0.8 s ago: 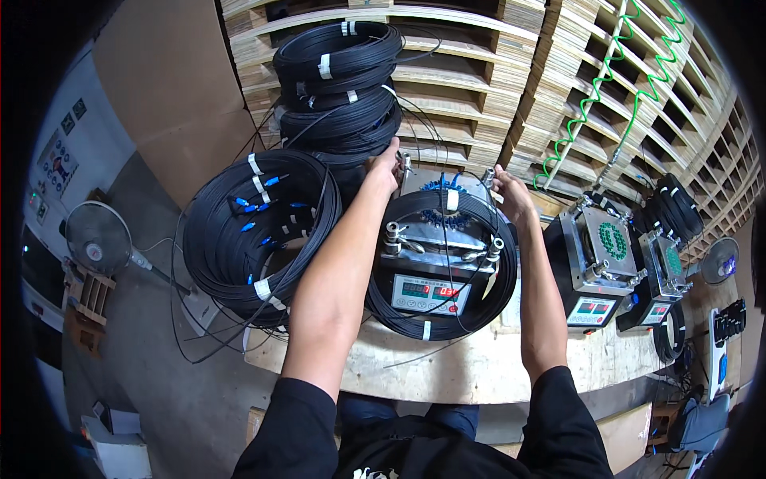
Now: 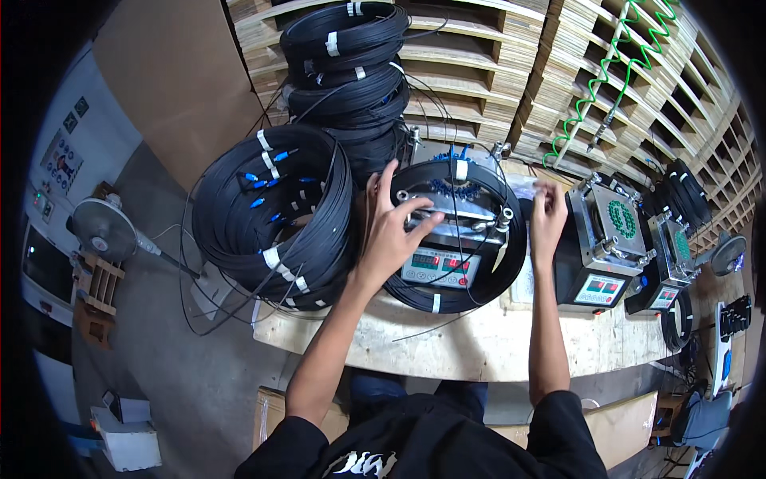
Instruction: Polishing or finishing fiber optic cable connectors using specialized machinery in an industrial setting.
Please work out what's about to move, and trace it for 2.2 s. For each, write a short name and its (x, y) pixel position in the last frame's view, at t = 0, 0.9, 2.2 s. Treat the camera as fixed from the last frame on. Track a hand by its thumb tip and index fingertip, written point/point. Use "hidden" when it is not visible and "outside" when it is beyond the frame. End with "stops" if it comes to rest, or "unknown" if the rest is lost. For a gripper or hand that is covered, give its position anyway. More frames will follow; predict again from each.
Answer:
left hand: (433, 209)/(422, 201) (391, 223)/(382, 214) (383, 216)/(381, 213)
right hand: (537, 194)/(535, 189) (499, 246)/(503, 229) (506, 245)/(511, 241)

